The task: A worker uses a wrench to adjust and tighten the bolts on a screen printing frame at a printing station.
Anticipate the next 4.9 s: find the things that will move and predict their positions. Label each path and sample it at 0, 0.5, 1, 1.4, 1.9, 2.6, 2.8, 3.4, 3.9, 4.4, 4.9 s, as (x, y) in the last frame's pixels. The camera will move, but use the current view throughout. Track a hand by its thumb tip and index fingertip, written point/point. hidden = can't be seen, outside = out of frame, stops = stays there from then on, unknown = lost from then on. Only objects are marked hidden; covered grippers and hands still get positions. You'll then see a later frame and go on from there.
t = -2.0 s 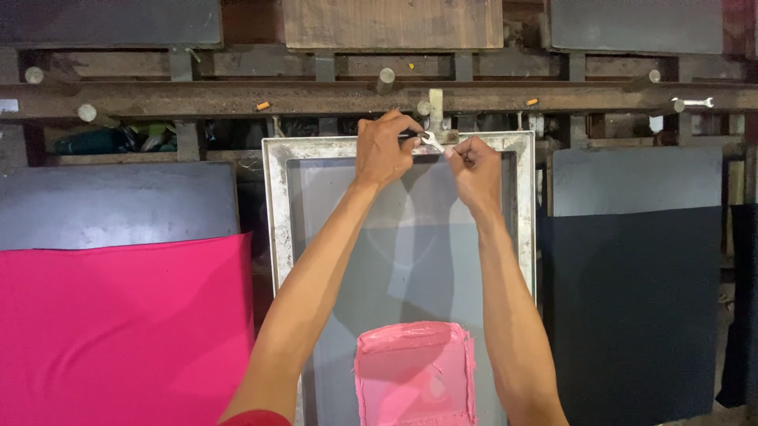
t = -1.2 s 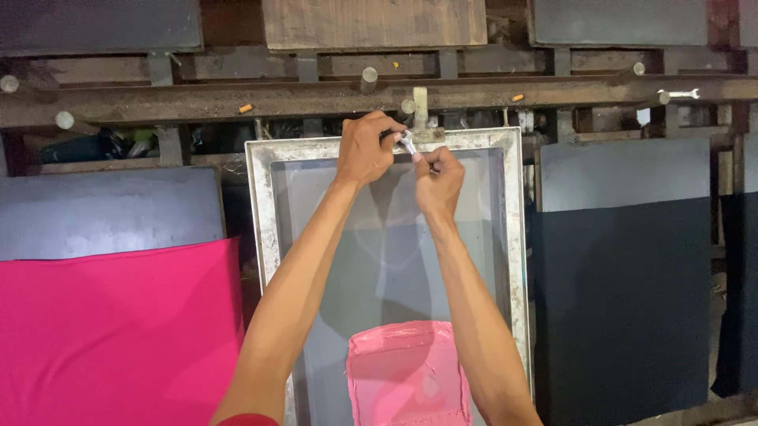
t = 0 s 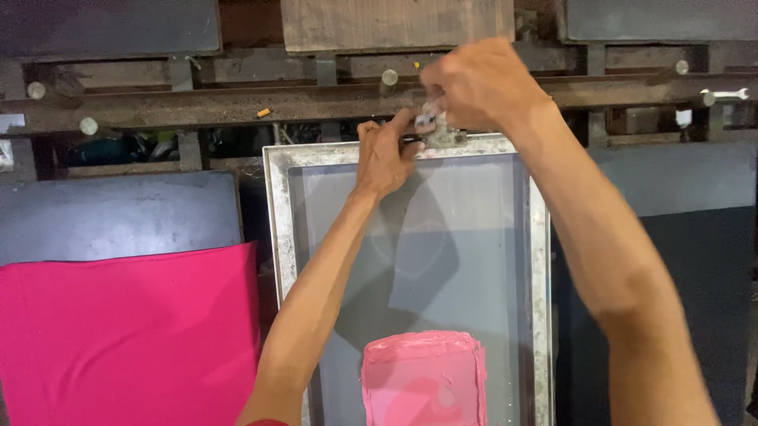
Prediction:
silver open-end wrench: (429, 112) (488, 201) (434, 163) (427, 161) (420, 160) (439, 146) (428, 132) (462, 160) (436, 164) stops
left hand: (408, 147)/(421, 125) (423, 137)/(423, 146) (417, 137)/(422, 139) (416, 138)/(422, 139) (420, 140)/(418, 144) (418, 138)/(420, 140) (404, 144)/(418, 139) (420, 144)/(425, 142) (418, 142)/(422, 143) stops
right hand: (453, 97)/(459, 103) (489, 200)/(498, 201) (441, 173)/(430, 176) (431, 174)/(420, 177) (422, 172)/(405, 176) (443, 154)/(441, 167) (444, 112)/(459, 132) (472, 172)/(465, 178) (443, 174)/(436, 176) (435, 172)/(425, 172) (436, 176)/(425, 175)

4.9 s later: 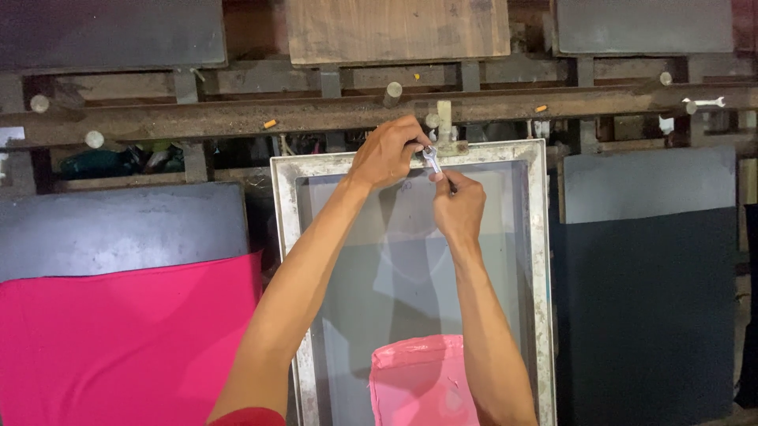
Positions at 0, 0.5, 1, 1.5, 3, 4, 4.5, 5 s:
silver open-end wrench: (436, 168) (439, 162) (444, 152) (431, 144) (435, 167) (438, 141) (458, 162) (476, 182)
left hand: (421, 143)/(425, 147) (423, 143)/(423, 147) (420, 147)/(421, 149) (413, 158)/(427, 140) (421, 149)/(425, 151) (418, 152)/(422, 149) (422, 149)/(423, 151) (430, 154)/(427, 151)
right hand: (441, 179)/(430, 178) (444, 173)/(433, 175) (455, 157)/(454, 166) (443, 126)/(456, 140) (439, 182)/(433, 176) (464, 128)/(463, 142) (447, 138)/(450, 147) (479, 191)/(481, 189)

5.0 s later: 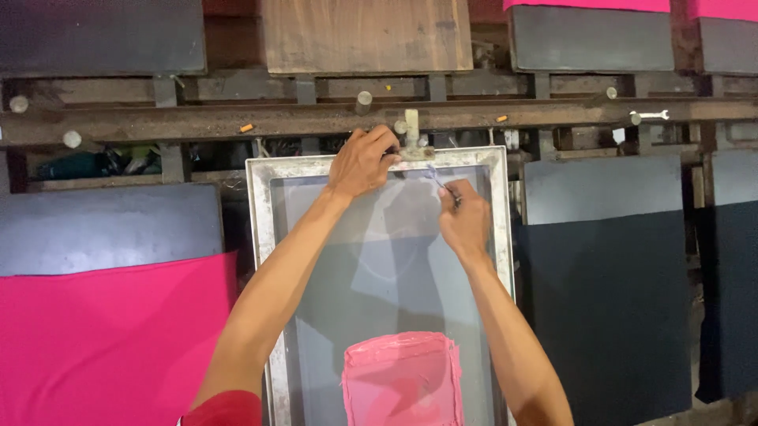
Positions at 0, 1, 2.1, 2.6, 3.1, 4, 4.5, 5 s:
silver open-end wrench: (441, 183) (455, 195) (471, 160) (429, 170) (456, 146) (437, 141) stops
left hand: (398, 157)/(395, 154) (382, 159)/(386, 156) (399, 157)/(390, 156) stops
right hand: (443, 192)/(446, 190) (455, 204)/(454, 204) (471, 186)/(465, 176) (439, 185)/(433, 185) (468, 152)/(464, 151) (450, 132)/(459, 131) (446, 134)/(450, 135) (445, 132)/(448, 131)

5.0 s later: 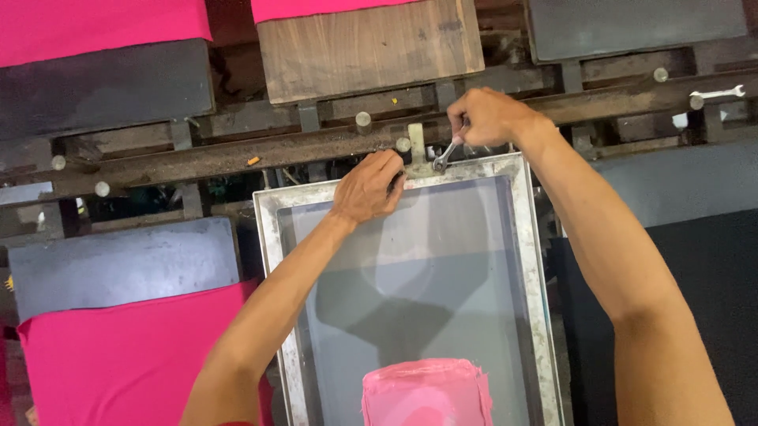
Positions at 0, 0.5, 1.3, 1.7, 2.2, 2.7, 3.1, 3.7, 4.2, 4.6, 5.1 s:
silver open-end wrench: (451, 148) (520, 138) (518, 204) (491, 149) (426, 166) (416, 176) (398, 194) (426, 160) stops
left hand: (403, 173)/(397, 176) (398, 173)/(401, 167) (400, 177)/(395, 166) (403, 185)/(397, 163) (403, 188)/(394, 166) (397, 182)/(393, 166) (389, 173)/(391, 167) (394, 168)/(390, 167) stops
right hand: (458, 138)/(461, 137) (518, 164)/(504, 160) (506, 212)/(491, 210) (502, 170)/(495, 162) (441, 170)/(441, 164) (426, 189)/(430, 190) (401, 207)/(403, 210) (436, 160)/(437, 156) (431, 153)/(433, 151) (432, 153)/(434, 151) (432, 159)/(434, 157)

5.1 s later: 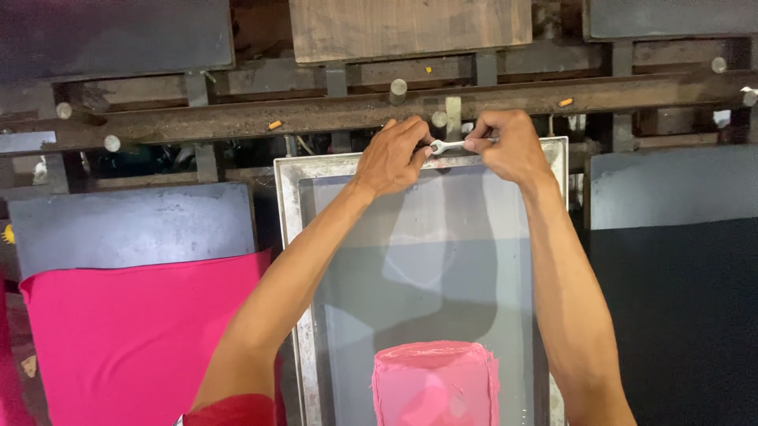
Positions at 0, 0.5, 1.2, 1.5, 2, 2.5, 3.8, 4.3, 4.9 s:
silver open-end wrench: (456, 144) (454, 155) (418, 161) (384, 193) (468, 151) (457, 133) (452, 157) (472, 133) (464, 148)
left hand: (431, 148)/(426, 148) (429, 148)/(427, 147) (423, 144)/(419, 149) (428, 154)/(424, 148) (419, 158)/(426, 148) (416, 161)/(425, 146) stops
right hand: (469, 143)/(471, 141) (461, 163)/(467, 166) (401, 165)/(396, 170) (387, 191)/(390, 189) (479, 155)/(480, 159) (478, 129)/(477, 131) (470, 189)/(468, 181) (489, 125)/(489, 126) (484, 146)/(484, 149)

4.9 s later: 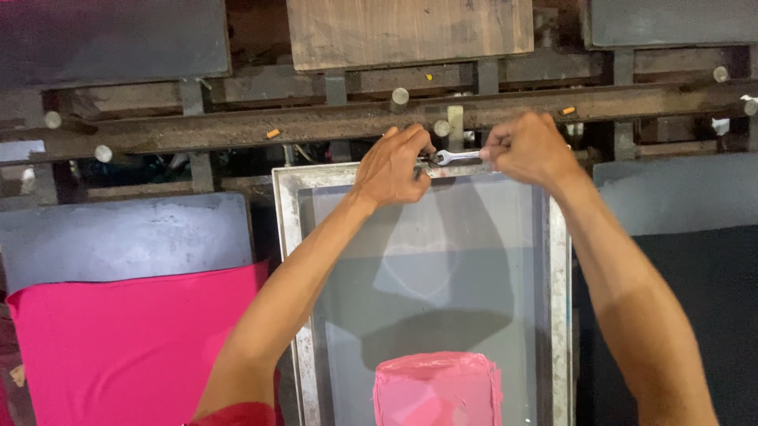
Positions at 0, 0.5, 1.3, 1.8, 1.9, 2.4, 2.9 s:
silver open-end wrench: (467, 155) (445, 185) (482, 276) (501, 109) (500, 95) (507, 131) hidden
left hand: (422, 172)/(427, 156) (421, 171)/(425, 157) (434, 160)/(429, 157) (421, 166)/(424, 151) (419, 177)/(420, 155) outside/(329, 411) outside
right hand: (486, 152)/(486, 155) (445, 194)/(436, 204) (474, 284)/(465, 286) (518, 100)/(518, 100) (513, 95)/(515, 93) (579, 345)/(580, 334) outside

